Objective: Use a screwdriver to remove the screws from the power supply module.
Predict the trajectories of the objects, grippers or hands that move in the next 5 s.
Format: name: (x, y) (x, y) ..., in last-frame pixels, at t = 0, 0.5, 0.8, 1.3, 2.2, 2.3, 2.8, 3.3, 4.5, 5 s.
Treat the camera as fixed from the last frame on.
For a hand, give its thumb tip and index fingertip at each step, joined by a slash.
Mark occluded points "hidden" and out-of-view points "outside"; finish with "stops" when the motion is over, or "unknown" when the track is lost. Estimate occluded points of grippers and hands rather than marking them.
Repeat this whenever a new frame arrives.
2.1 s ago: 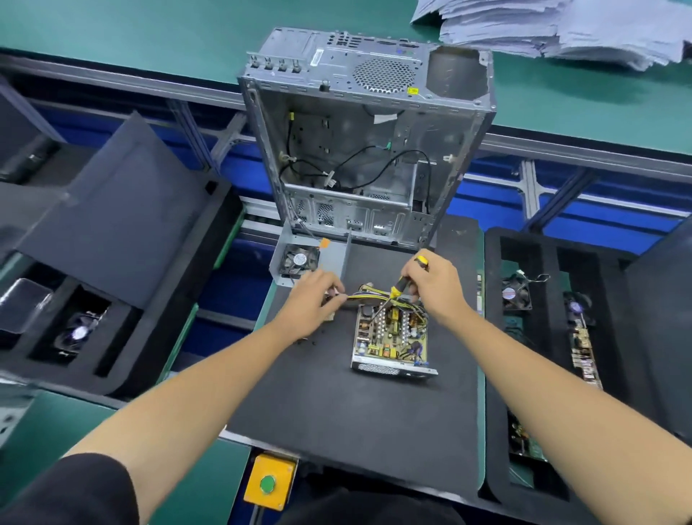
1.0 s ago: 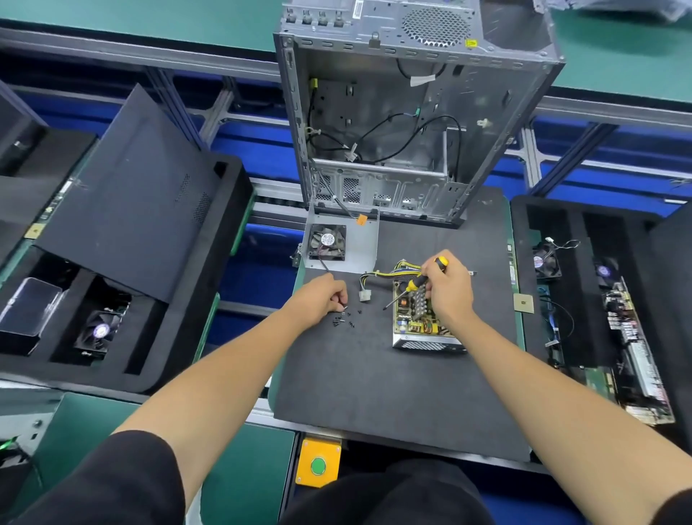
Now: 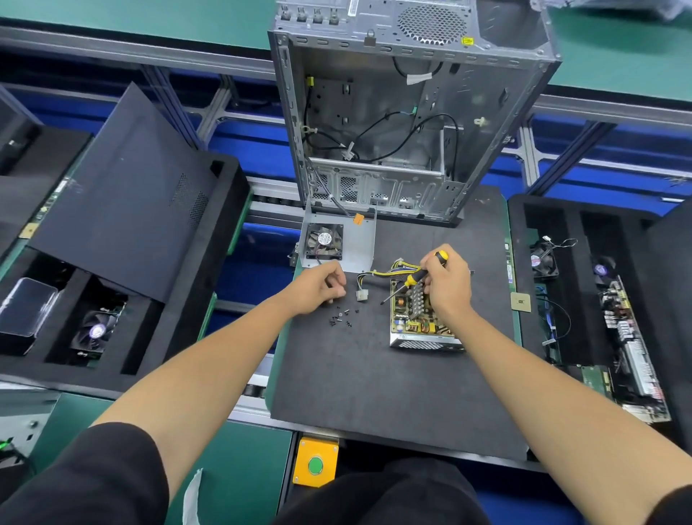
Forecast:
yellow and black screwdriver: (416, 277) (407, 266) (410, 261) (407, 263) (408, 261) (405, 263) (406, 275) (411, 275) (417, 282) (415, 286)
small screw: hidden (358, 287) (362, 279) (364, 279) (367, 279) (368, 283) (378, 303) hidden hidden hidden
left hand: (341, 291)/(338, 287) (356, 293)/(351, 291) (355, 280)/(355, 280) (361, 284)/(359, 282) (366, 288)/(360, 281) (368, 293)/(362, 284) (379, 317)/(376, 301) (383, 323)/(384, 304) (382, 331)/(387, 313) (388, 331)/(390, 317)
right hand: (430, 262)/(421, 266) (424, 258)/(419, 262) (430, 253)/(424, 256) (431, 255)/(422, 258) (425, 250)/(421, 257) (422, 249)/(419, 257) (410, 266)/(411, 269) (408, 271)/(410, 274) (413, 284)/(414, 281) (409, 293)/(411, 288)

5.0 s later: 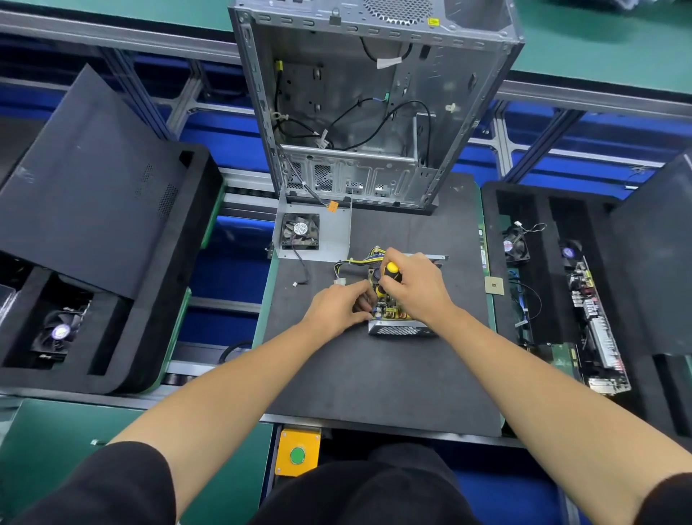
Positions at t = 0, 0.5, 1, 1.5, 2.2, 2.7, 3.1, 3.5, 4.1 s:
yellow and black screwdriver: (390, 272) (381, 284) (377, 291) (381, 285) (383, 292) (379, 295) (387, 298) (383, 292) (390, 295)
left hand: (366, 319)/(368, 305) (369, 319)/(372, 295) (365, 319)/(365, 297) (366, 319)/(370, 294) (370, 307)/(365, 303) (382, 321)/(373, 299) (375, 314)/(377, 303) (379, 317)/(383, 294) (380, 313)/(373, 299)
right hand: (384, 279)/(386, 274) (380, 293)/(383, 287) (375, 299)/(379, 296) (379, 294)/(382, 290) (377, 300)/(377, 289) (379, 296)/(376, 291) (375, 308)/(371, 291) (383, 294)/(374, 283) (385, 307)/(377, 290)

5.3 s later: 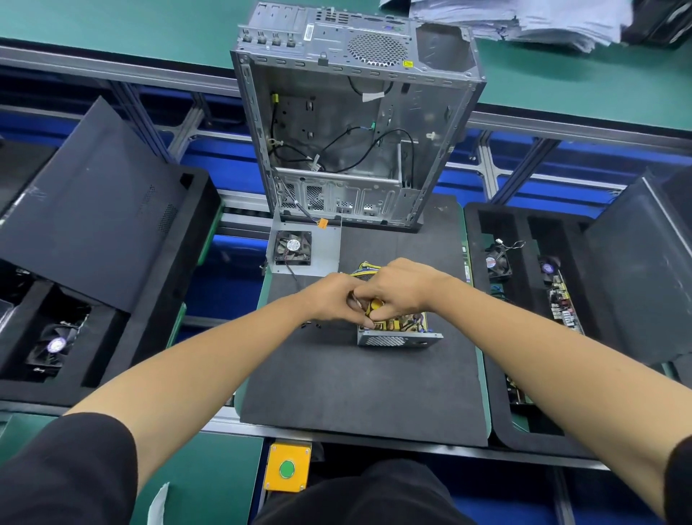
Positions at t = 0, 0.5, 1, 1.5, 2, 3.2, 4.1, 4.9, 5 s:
yellow and black screwdriver: (374, 305) (375, 306) (374, 302) (376, 304) (372, 301) (375, 298) (371, 297) (368, 295) (367, 293)
left hand: (369, 327)/(361, 310) (367, 326)/(363, 311) (369, 330)/(377, 310) (370, 327)/(364, 309) (365, 327)/(366, 310) (371, 327)/(373, 306) (374, 326)/(366, 309) (368, 321)/(357, 303) (367, 319)/(359, 304)

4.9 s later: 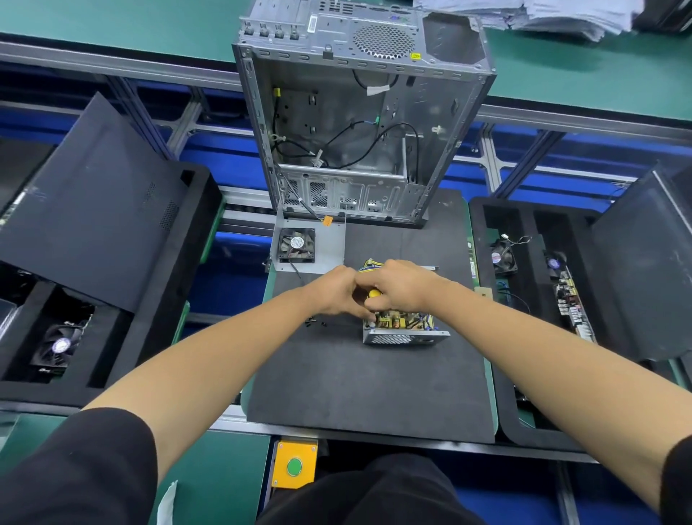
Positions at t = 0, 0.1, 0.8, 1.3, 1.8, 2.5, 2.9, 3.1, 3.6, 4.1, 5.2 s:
yellow and black screwdriver: (374, 293) (373, 292) (385, 286) (395, 290) (396, 291) (397, 292) (397, 292) (397, 292) (393, 295) (395, 291) (466, 261)
small screw: hidden hidden hidden hidden hidden (349, 297) (349, 298) (349, 300) (349, 305) (355, 305) (447, 292)
left hand: (374, 319)/(363, 302) (373, 318)/(365, 302) (313, 299)/(315, 298) (305, 307)/(309, 305) (313, 310)/(311, 309) (344, 303)/(345, 295) (344, 305)/(343, 296) (343, 305)/(344, 298) (338, 310)/(344, 303) (346, 310)/(352, 296) (435, 298)/(432, 286)
right hand: (370, 301)/(368, 294) (369, 300)/(366, 292) (384, 289)/(380, 287) (416, 288)/(409, 290) (417, 290)/(410, 290) (417, 290)/(409, 289) (417, 290)/(408, 289) (416, 290)/(407, 290) (410, 290)/(405, 295) (399, 286)/(398, 289) (462, 251)/(464, 254)

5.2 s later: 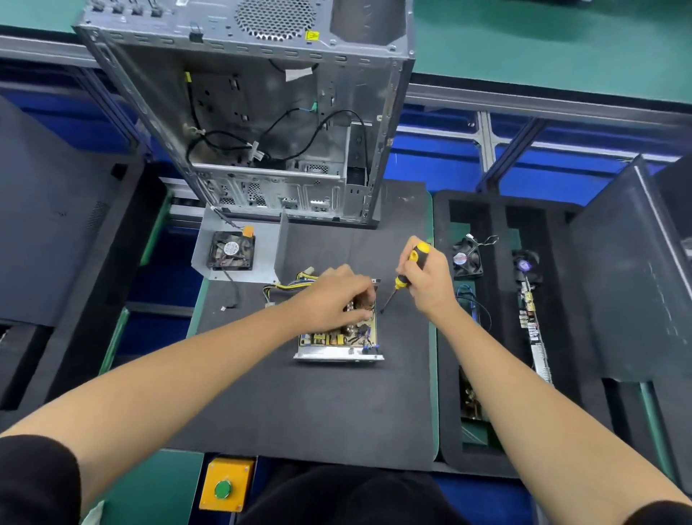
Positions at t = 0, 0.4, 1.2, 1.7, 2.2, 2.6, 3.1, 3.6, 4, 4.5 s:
yellow and black screwdriver: (405, 276) (404, 281) (404, 293) (393, 296) (379, 286) (375, 286) (379, 287) (381, 286) (379, 285) (370, 287)
open power supply module: (339, 324) (340, 323) (343, 327) (354, 298) stops
small screw: (382, 312) (389, 319) (392, 328) (376, 338) hidden hidden hidden hidden hidden hidden
left hand: (371, 317)/(368, 304) (352, 339)/(350, 320) (330, 364)/(339, 358) (304, 286)/(312, 293) (312, 323)/(333, 306) (337, 325)/(334, 292) (340, 329)/(325, 304) (346, 308)/(337, 285) (341, 292)/(340, 284) (334, 301)/(336, 292)
right hand: (401, 264)/(403, 269) (401, 272)/(397, 277) (401, 285)/(399, 288) (383, 297)/(380, 301) (372, 289)/(367, 290) (368, 289)/(364, 288) (373, 289)/(369, 289) (378, 286)/(372, 288) (375, 287)/(369, 288) (361, 292)/(359, 289)

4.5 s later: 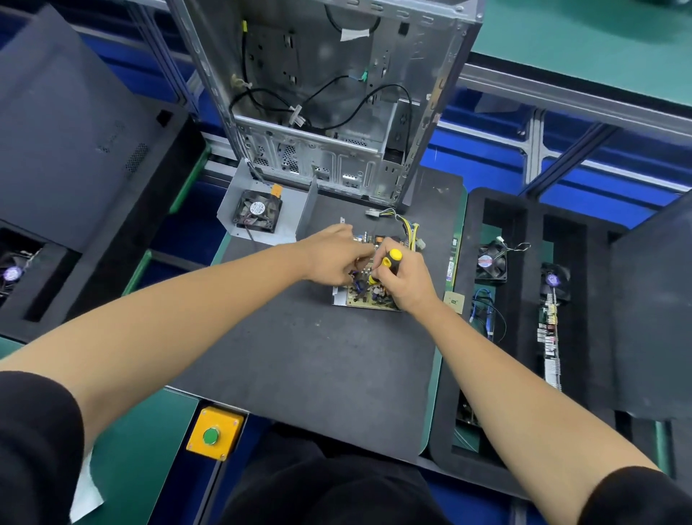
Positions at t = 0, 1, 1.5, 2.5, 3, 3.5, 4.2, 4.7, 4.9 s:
yellow and black screwdriver: (388, 266) (374, 272) (372, 273) (366, 280) (361, 284) (358, 280) hidden hidden hidden
open power supply module: (371, 273) (372, 273) (372, 273) (372, 273) (372, 273) (374, 273) (370, 292) (369, 277) (370, 278)
left hand: (349, 276)/(353, 268) (348, 309)/(343, 301) (349, 307)/(343, 306) (347, 305)/(345, 309) (343, 305)/(342, 306) (334, 310)/(351, 272) (392, 345)/(376, 322) (403, 321)/(373, 303) (403, 302)/(391, 279)
right hand: (378, 270)/(376, 267) (366, 275)/(362, 273) (365, 276)/(361, 274) (354, 287)/(362, 273) (368, 285)/(367, 277) (366, 278)/(362, 272) (389, 308)/(381, 301) (402, 282)/(396, 279) (403, 283)/(393, 279)

